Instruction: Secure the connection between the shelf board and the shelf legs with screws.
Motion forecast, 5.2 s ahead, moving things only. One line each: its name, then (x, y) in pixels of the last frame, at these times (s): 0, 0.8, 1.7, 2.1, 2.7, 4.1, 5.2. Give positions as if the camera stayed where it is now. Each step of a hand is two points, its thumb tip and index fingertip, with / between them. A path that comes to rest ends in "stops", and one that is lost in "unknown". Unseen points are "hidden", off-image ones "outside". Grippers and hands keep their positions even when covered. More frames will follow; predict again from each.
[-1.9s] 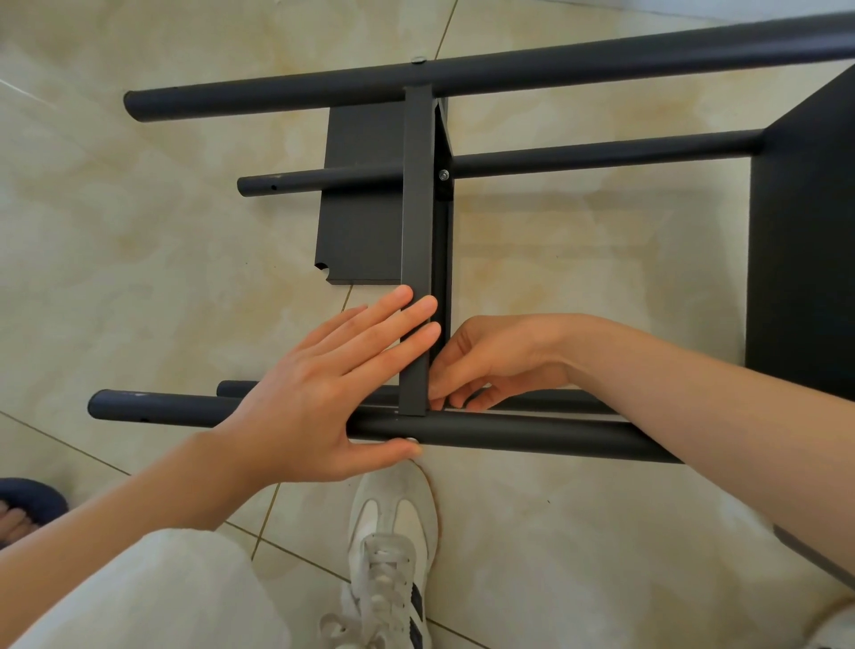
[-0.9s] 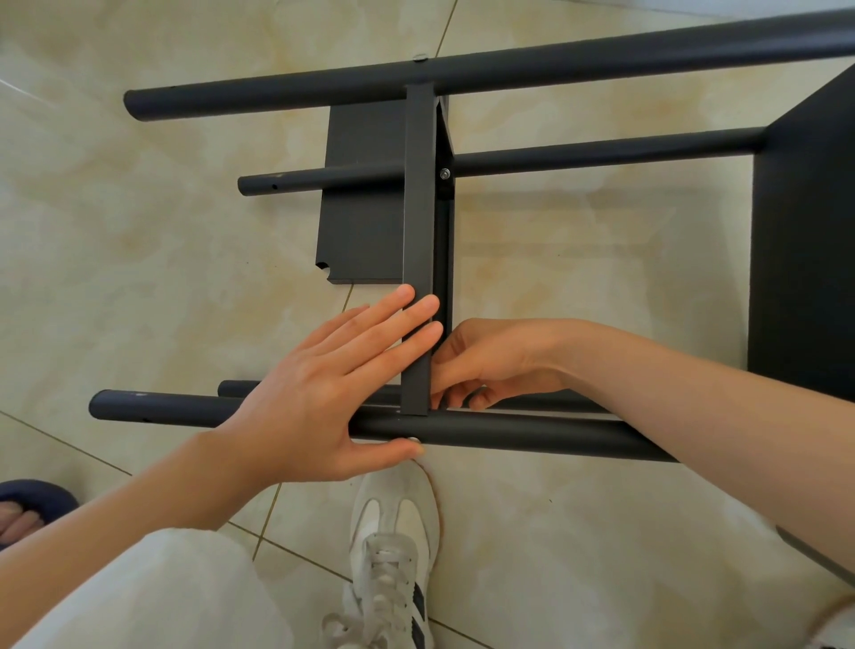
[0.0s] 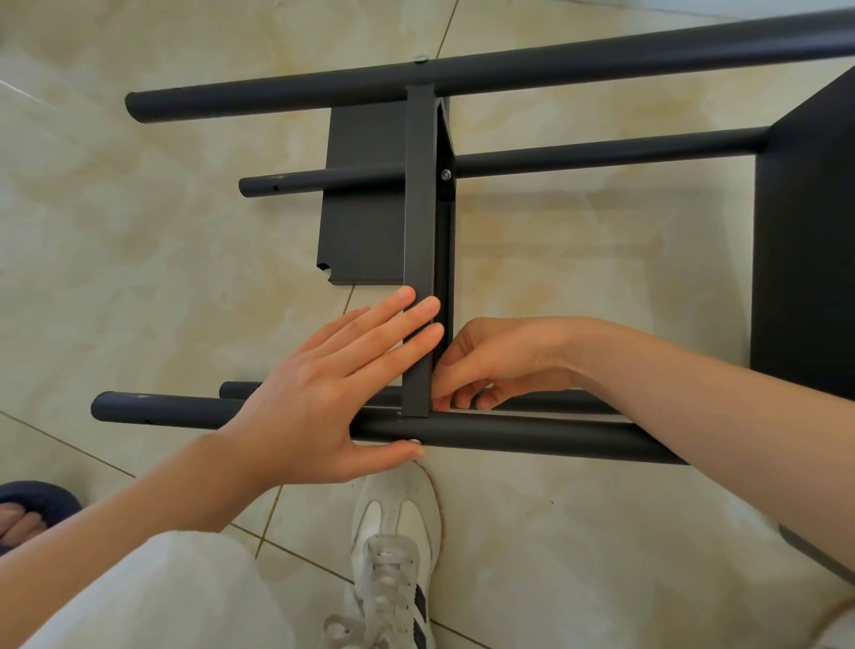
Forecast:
black shelf frame with four legs: (432, 254) (432, 254) (430, 253) (432, 254) (432, 254) (423, 245) outside
left hand: (428, 435)/(431, 322) (427, 433)/(431, 321) (426, 436)/(431, 321) (427, 435)/(432, 320) (427, 437)/(434, 323) (328, 380)/(346, 379) outside
right hand: (424, 398)/(431, 414) (424, 401)/(432, 414) (421, 401)/(429, 414) (421, 401)/(428, 414) (416, 399)/(423, 406) (476, 420)/(444, 416) (436, 217)/(411, 198)

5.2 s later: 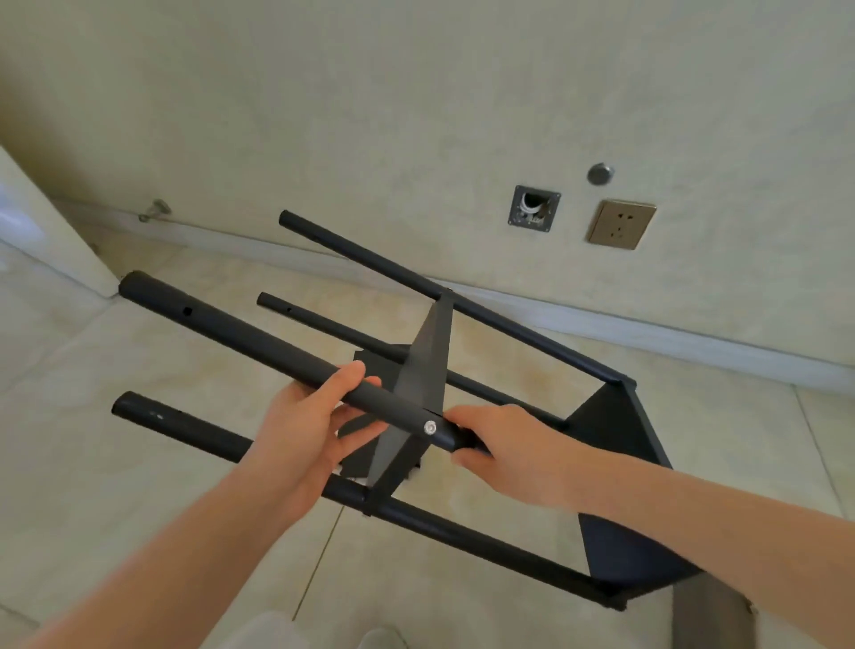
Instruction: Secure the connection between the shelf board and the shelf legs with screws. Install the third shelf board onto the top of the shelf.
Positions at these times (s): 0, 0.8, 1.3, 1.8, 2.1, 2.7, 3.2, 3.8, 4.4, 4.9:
black shelf frame with four legs: (421, 381) (518, 344) (535, 363) (558, 368) (599, 370) (605, 372) (599, 381) (614, 388) (629, 396) (629, 396)
left hand: (360, 368)/(358, 367) (546, 345)/(519, 283) (512, 340)/(504, 324) (508, 293)/(486, 257) (567, 306)/(541, 275) (563, 336)/(534, 313) (535, 364)/(512, 350) (542, 402)/(535, 380) (336, 446)/(339, 446) (309, 500)/(313, 500)
right hand: (446, 446)/(437, 439) (707, 373)/(691, 364) (812, 332)/(822, 311) outside outside outside outside outside (538, 558)/(542, 563) (408, 521)/(421, 508)

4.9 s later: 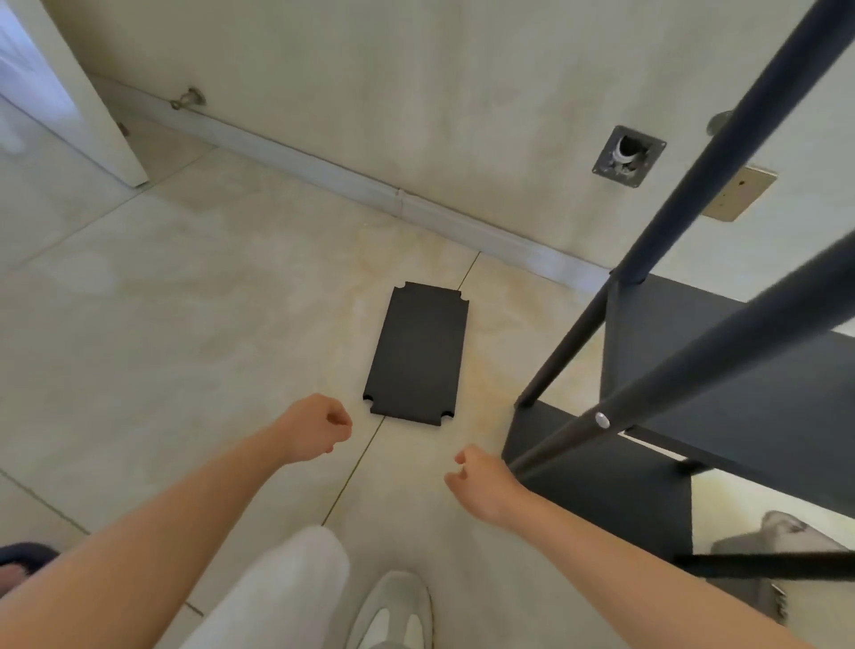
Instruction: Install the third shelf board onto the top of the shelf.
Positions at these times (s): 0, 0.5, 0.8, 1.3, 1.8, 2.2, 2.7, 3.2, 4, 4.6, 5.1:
black notched shelf board: (419, 352) (419, 352) (417, 350) (400, 343) (364, 257) (458, 46) hidden hidden outside outside outside
left hand: (346, 429)/(348, 430) (375, 411)/(360, 387) (392, 397)/(362, 371) (363, 368)/(361, 375) (325, 337)/(333, 346) (256, 109)/(249, 92) unknown
right hand: (447, 468)/(458, 457) (441, 427)/(459, 418) (421, 422)/(444, 417) (414, 378)/(428, 381) (417, 305)/(445, 252) unknown

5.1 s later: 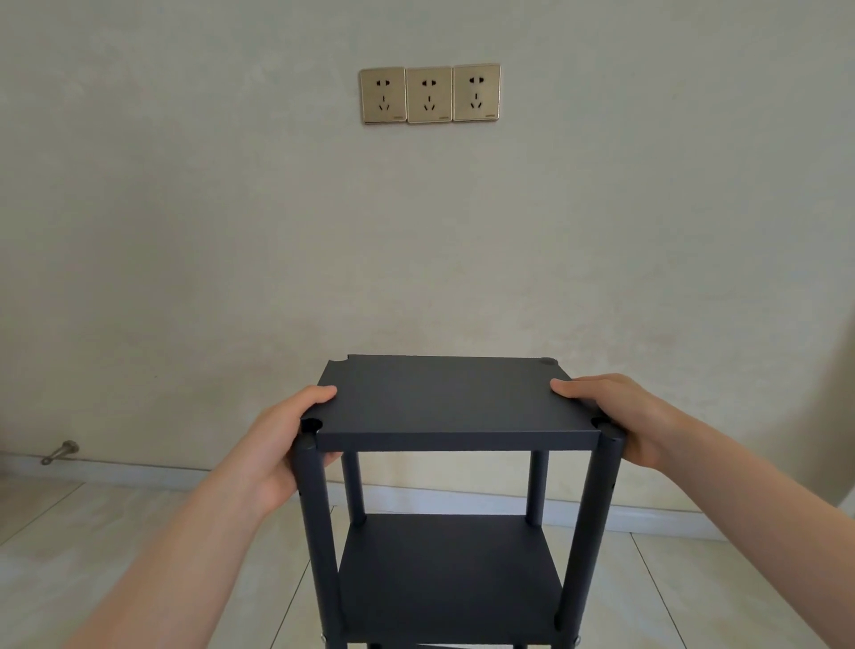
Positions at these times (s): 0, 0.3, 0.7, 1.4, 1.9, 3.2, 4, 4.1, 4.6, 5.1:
black shelf frame with four legs: (449, 575) (449, 575) (449, 575) (449, 575) (449, 575) (424, 557) (422, 576) (422, 577) (425, 578) (417, 585)
black notched shelf board: (452, 397) (450, 401) (451, 406) (450, 405) (451, 409) (424, 409) (407, 416) (408, 417) (407, 416) (401, 419)
left hand: (342, 387)/(346, 396) (343, 397)/(347, 406) (343, 397)/(347, 411) (345, 384)/(350, 398) (343, 391)/(347, 406) (305, 440)/(286, 446) (393, 438)/(391, 431) (394, 441)/(391, 431) (431, 449)/(430, 440) (408, 455)/(411, 455)
right hand: (547, 387)/(544, 401) (548, 389)/(547, 403) (546, 395)/(544, 403) (547, 393)/(552, 402) (548, 397)/(550, 405) (531, 419)/(520, 416) (495, 434)/(480, 433) (494, 437)/(476, 435) (497, 430)/(495, 441) (496, 433)/(502, 402)

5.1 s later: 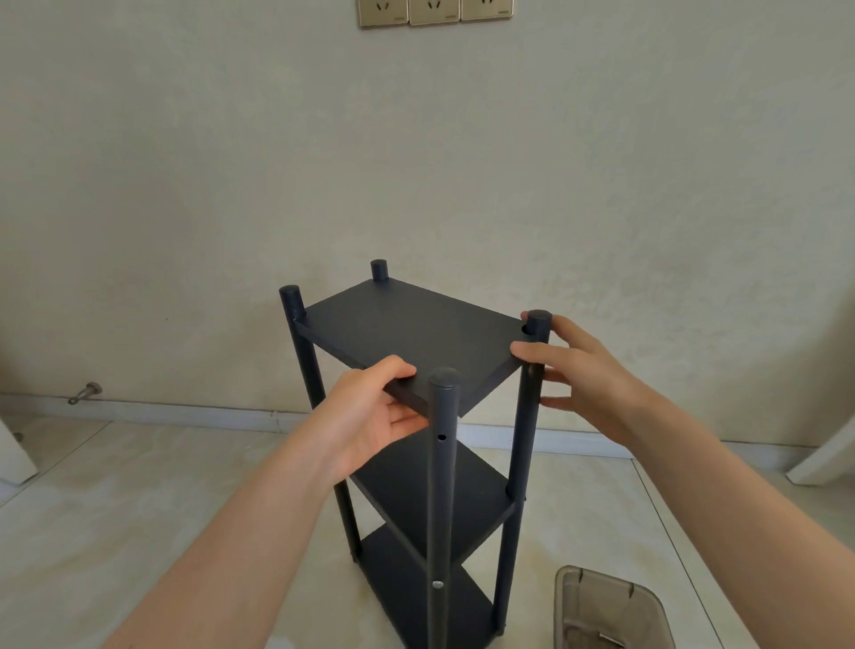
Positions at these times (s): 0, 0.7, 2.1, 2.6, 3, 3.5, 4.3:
black shelf frame with four legs: (430, 492) (402, 502) (408, 508) stops
black notched shelf board: (412, 337) (398, 344) (396, 334) (394, 341) (393, 341) (395, 343) (396, 352)
left hand: (419, 371)/(422, 371) (338, 347)/(350, 359) (428, 373)/(420, 375) (425, 384)/(416, 385) (419, 382)/(413, 377) (420, 387)/(417, 382) (414, 387)/(419, 381)
right hand: (508, 348)/(514, 320) (436, 399)/(436, 352) (445, 354)/(428, 361) (460, 375)/(428, 378) (462, 372)/(432, 380) (457, 373)/(432, 386) (559, 630)/(562, 641)

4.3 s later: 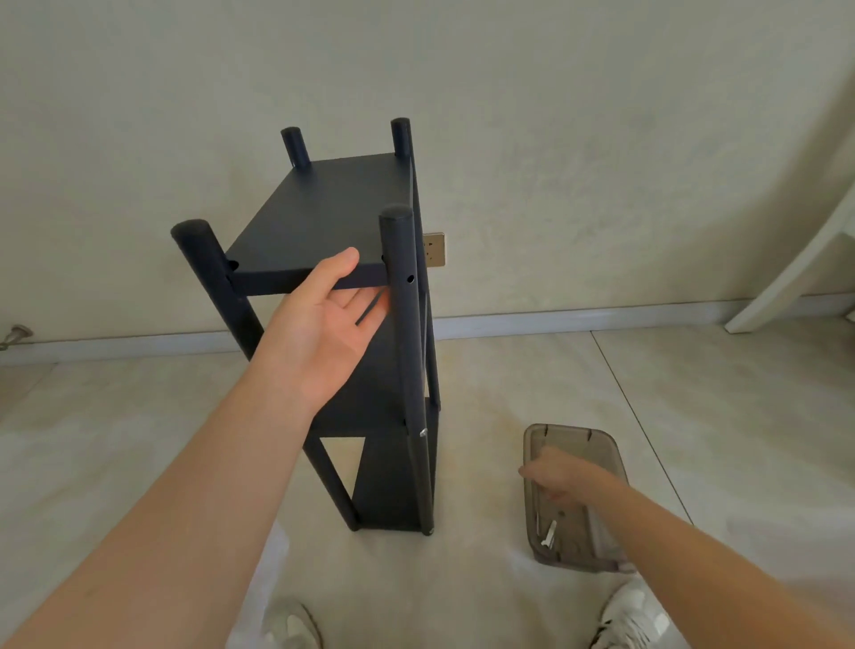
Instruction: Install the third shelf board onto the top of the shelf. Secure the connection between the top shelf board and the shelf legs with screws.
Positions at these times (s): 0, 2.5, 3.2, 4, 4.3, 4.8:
silver screw: hidden hidden hidden (435, 280) (422, 292) (417, 288)
left hand: (360, 255)/(366, 252) (352, 261)/(346, 267) (371, 262)/(372, 260) (363, 259)/(342, 260) stops
right hand: (527, 472)/(530, 480) (490, 509)/(483, 513) (468, 472)/(459, 468) (442, 303)/(450, 293) (429, 312)/(435, 304) (421, 304)/(429, 297)

